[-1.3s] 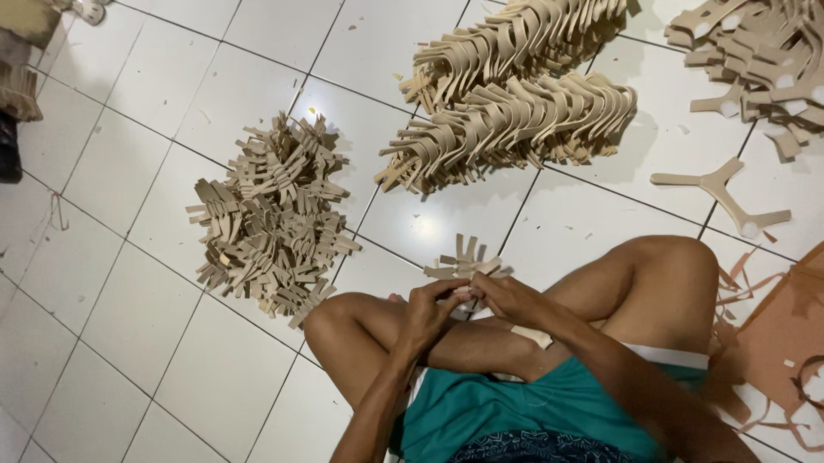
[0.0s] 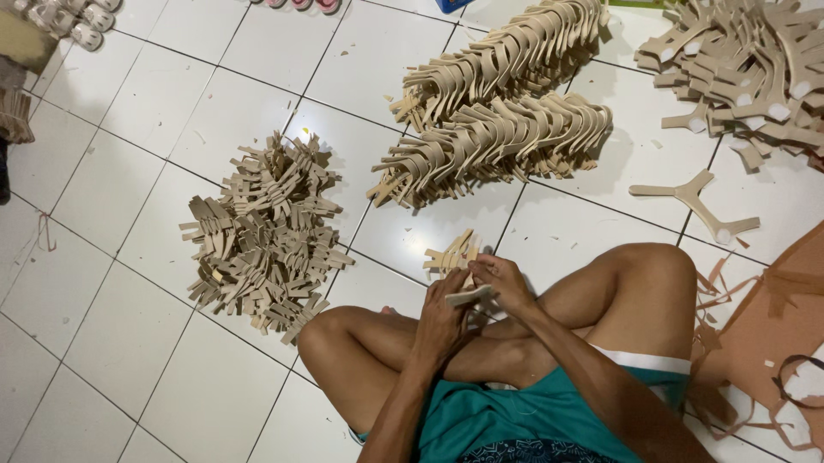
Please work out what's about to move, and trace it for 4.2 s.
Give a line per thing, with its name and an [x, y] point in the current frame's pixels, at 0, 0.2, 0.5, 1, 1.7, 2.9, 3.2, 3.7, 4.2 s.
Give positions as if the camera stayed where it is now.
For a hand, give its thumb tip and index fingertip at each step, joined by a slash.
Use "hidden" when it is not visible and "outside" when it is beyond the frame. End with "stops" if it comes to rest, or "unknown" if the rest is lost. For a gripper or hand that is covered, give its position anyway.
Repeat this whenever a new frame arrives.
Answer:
beige multi-strap sandal upper: [457, 266] [457, 266] [459, 264] [456, 258] [436, 259] [398, 186] [398, 186] [381, 191] [384, 196]
left hand: [469, 305]/[476, 286] [470, 303]/[476, 285] [465, 296]/[467, 288] [449, 282]/[456, 272] [452, 279]/[454, 276] [397, 167]/[391, 159] [394, 158]/[392, 159] [406, 212]/[401, 198] [454, 274]/[437, 292]
right hand: [469, 263]/[464, 266] [472, 263]/[468, 262] [475, 258]/[469, 253] [465, 272]/[460, 262] [464, 262]/[457, 257] [453, 284]/[450, 278] [453, 284]/[451, 277] [447, 292]/[449, 284] [512, 257]/[514, 244]

